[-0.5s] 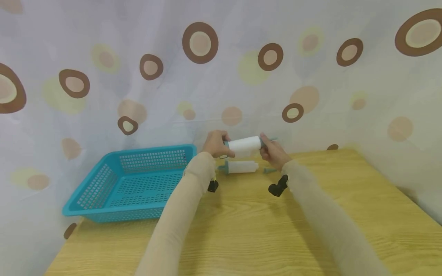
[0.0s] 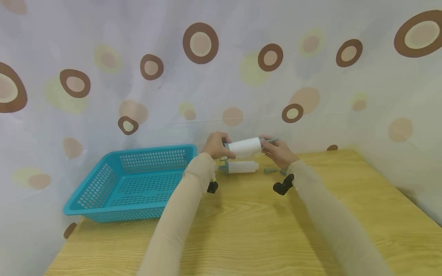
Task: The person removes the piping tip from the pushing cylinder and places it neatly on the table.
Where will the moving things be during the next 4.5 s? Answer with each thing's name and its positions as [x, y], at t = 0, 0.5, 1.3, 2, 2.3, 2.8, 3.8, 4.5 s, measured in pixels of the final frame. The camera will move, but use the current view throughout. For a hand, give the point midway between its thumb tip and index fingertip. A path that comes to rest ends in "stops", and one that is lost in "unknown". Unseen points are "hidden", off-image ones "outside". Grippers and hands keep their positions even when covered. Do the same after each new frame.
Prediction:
white piping cylinder with plunger: [244, 147] [240, 148] [243, 148] [238, 148] [237, 150] [239, 153] [245, 158] [247, 168]
teal screw ring: [262, 143] [261, 143] [264, 144] [261, 144] [261, 144] [263, 146] [267, 152] [274, 148]
slender teal piping tip: [272, 140] [272, 142] [275, 142] [272, 141] [272, 141] [272, 144] [276, 150] [278, 153]
left hand: [237, 151] [236, 152] [238, 152] [236, 152] [236, 153] [237, 157] [239, 162] [240, 168]
right hand: [263, 139] [264, 142] [264, 141] [262, 141] [263, 141] [265, 146] [269, 149] [280, 146]

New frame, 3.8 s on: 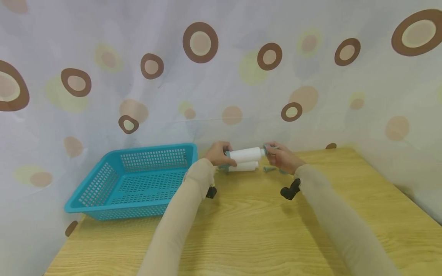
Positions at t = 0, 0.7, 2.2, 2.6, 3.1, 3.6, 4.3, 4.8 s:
white piping cylinder with plunger: [244, 155] [247, 165] [243, 177] stops
teal screw ring: [267, 150] [273, 146] [267, 149] [264, 148] [265, 151] [280, 153] [287, 176] [286, 178]
slender teal piping tip: [276, 149] [278, 152] [272, 153] [269, 152] [263, 153] [269, 160] [275, 174] [274, 180]
left hand: [239, 160] [240, 167] [259, 147] [266, 149] [265, 153] [268, 161] [273, 176] [273, 181]
right hand: [268, 148] [280, 144] [272, 146] [268, 147] [268, 150] [283, 151] [291, 174] [292, 176]

